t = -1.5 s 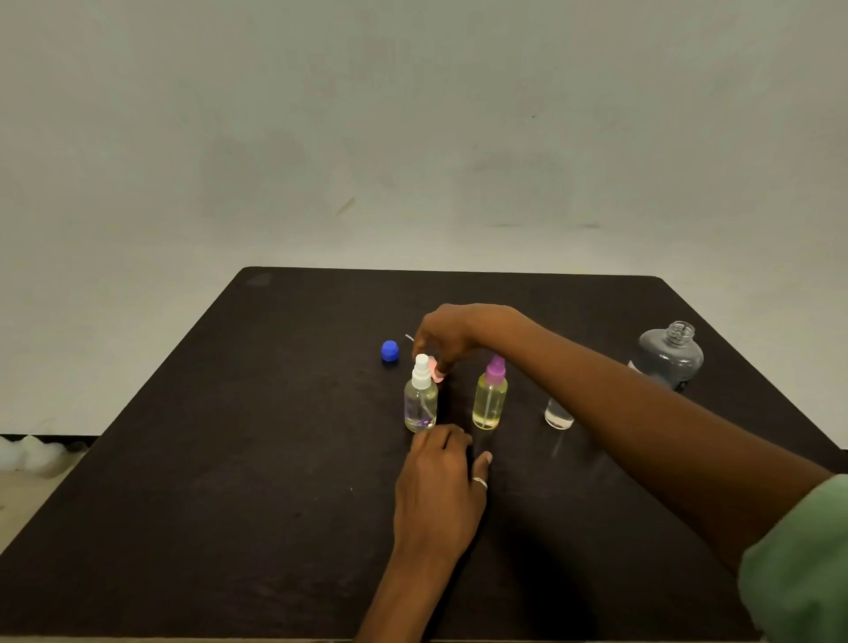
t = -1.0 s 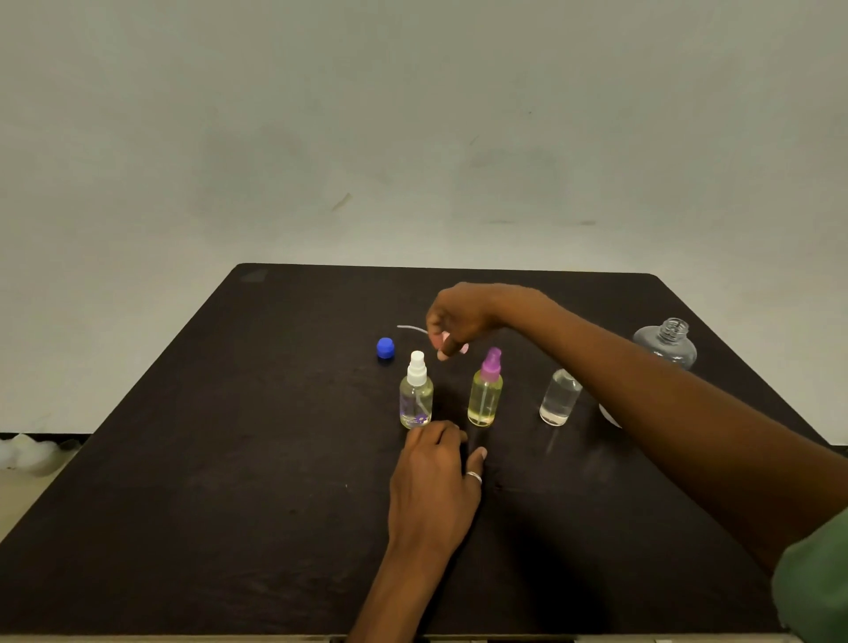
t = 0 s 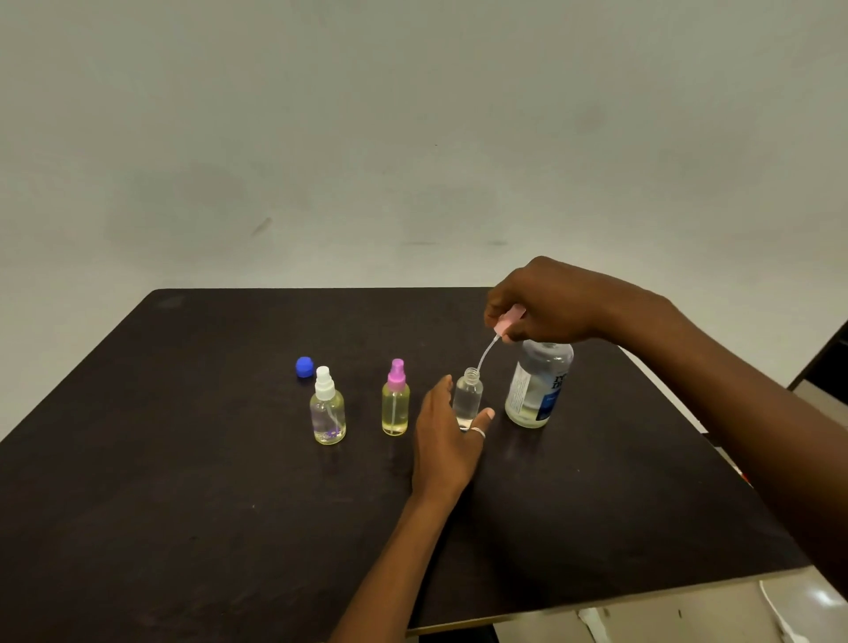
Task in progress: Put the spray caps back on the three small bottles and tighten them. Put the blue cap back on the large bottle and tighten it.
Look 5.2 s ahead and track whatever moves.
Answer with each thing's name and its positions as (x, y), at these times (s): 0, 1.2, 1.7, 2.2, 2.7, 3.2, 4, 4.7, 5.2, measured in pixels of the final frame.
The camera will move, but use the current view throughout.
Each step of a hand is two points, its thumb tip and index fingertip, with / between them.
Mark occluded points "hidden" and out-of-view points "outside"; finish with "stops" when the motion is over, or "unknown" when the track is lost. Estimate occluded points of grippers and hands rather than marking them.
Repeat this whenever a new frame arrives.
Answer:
light pink spray cap with tube: (509, 321) (466, 369) (465, 369) (462, 364) (457, 365) stops
small clear bottle: (468, 398) (459, 404) (459, 403) (457, 403) (453, 402) stops
left hand: (489, 410)/(452, 376) (478, 407)/(469, 386) (475, 407)/(470, 387) (474, 405)/(471, 385) (468, 407)/(462, 389) (465, 407)/(458, 390) (462, 412)/(449, 382) (349, 485)/(330, 470) (339, 475)/(283, 430)
right hand: (501, 336)/(486, 326) (455, 382)/(462, 372) (458, 376)/(453, 369) (435, 362)/(487, 369) (442, 373)/(460, 370) (451, 380)/(446, 372) (442, 373)/(456, 366) (365, 332)/(377, 322) (309, 359)/(288, 355)

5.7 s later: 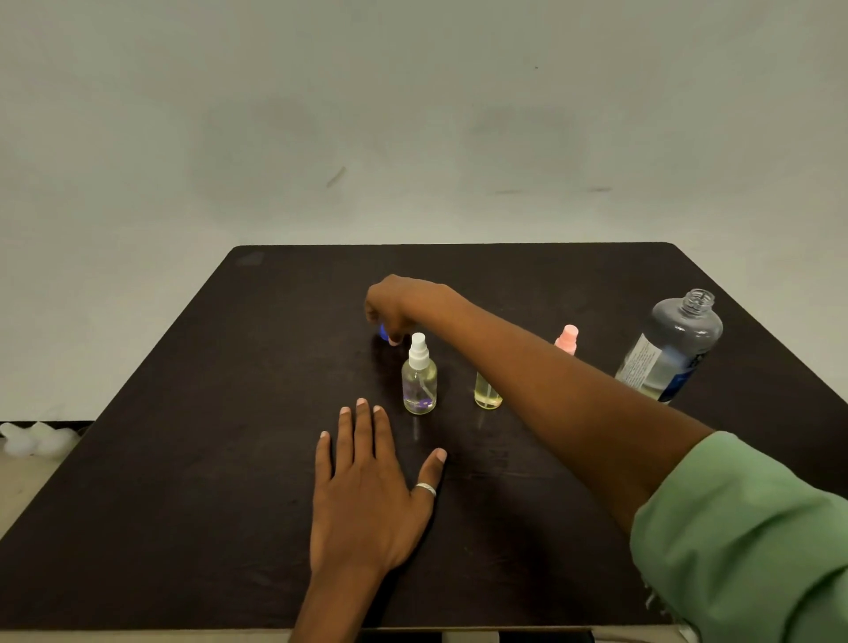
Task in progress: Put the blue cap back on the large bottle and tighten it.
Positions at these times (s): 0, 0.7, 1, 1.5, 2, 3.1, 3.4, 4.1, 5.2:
blue bottle cap: (384, 331) (473, 257) (687, 278) (723, 282) (681, 293) (677, 297) (670, 293) (687, 285) (670, 300)
large clear bottle with label: (670, 349) (670, 349) (670, 349) (680, 339) (643, 342) stops
left hand: (438, 448)/(375, 396) (438, 433)/(365, 385) (574, 386)/(518, 329) (715, 375)/(641, 313) (672, 367)/(616, 318) (664, 372)/(605, 320) stops
right hand: (396, 338)/(381, 322) (483, 261)/(467, 244) (683, 287)/(658, 270) (721, 293)/(699, 276) (685, 293)/(648, 284) (646, 287)/(665, 279) (679, 287)/(639, 282) (631, 273)/(708, 301) (643, 278)/(666, 299)

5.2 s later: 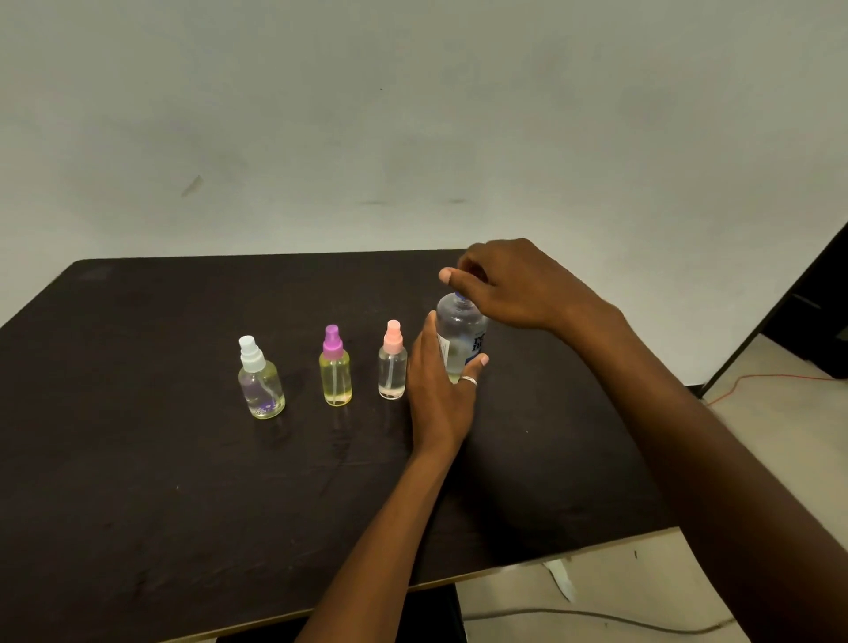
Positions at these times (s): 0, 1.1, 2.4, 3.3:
left hand: (484, 357)/(435, 316) (484, 357)/(433, 315) (484, 357)/(435, 317) (464, 376)/(438, 339)
right hand: (443, 274)/(472, 292) (467, 281)/(453, 259) (454, 278)/(477, 281) (451, 278)/(474, 286)

